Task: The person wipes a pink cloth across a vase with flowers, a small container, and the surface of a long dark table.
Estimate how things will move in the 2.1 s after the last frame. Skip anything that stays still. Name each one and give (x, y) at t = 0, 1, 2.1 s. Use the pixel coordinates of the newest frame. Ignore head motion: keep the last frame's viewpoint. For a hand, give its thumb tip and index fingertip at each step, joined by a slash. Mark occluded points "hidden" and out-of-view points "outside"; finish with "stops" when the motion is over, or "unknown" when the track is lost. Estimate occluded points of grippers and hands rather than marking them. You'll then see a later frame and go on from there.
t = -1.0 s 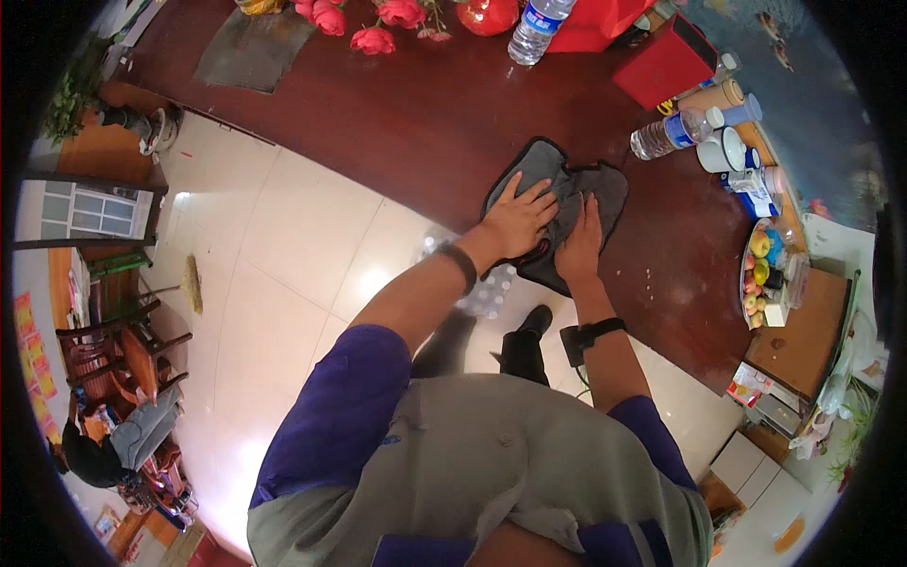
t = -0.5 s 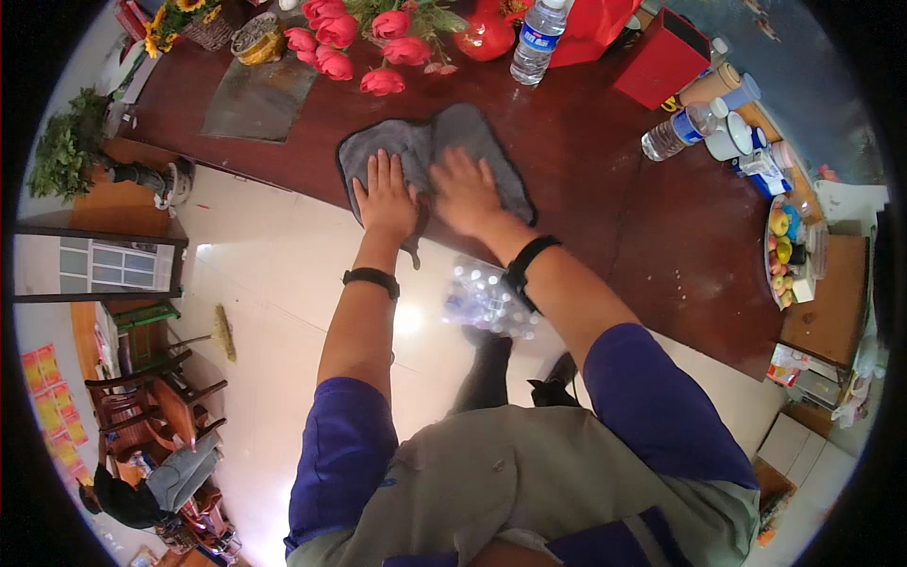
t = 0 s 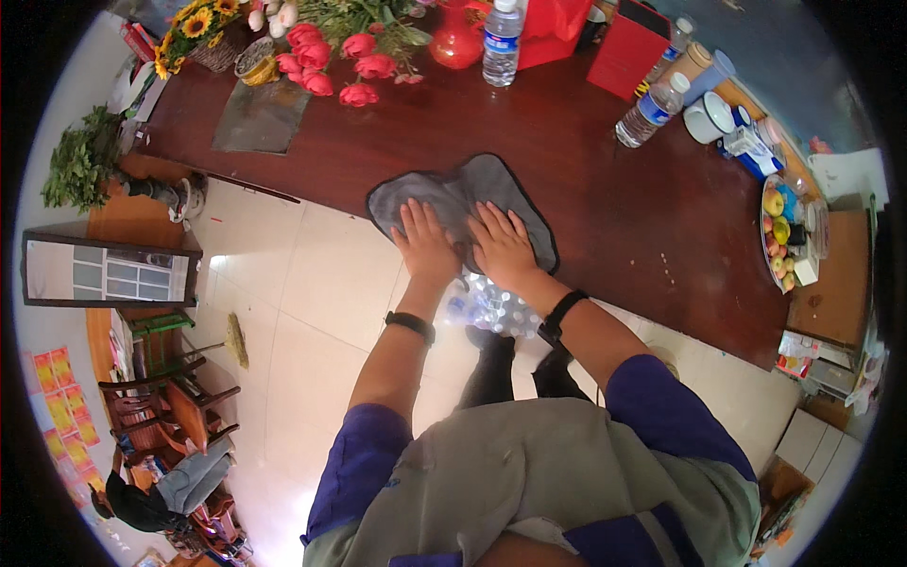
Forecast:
dark gray cleaning cloth: (462, 210) (639, 273) (682, 301)
left hand: (447, 233)/(424, 202) (615, 300)/(621, 265) (642, 317)/(656, 290)
right hand: (477, 246)/(474, 217) (637, 308)/(652, 286) (677, 332)/(696, 309)

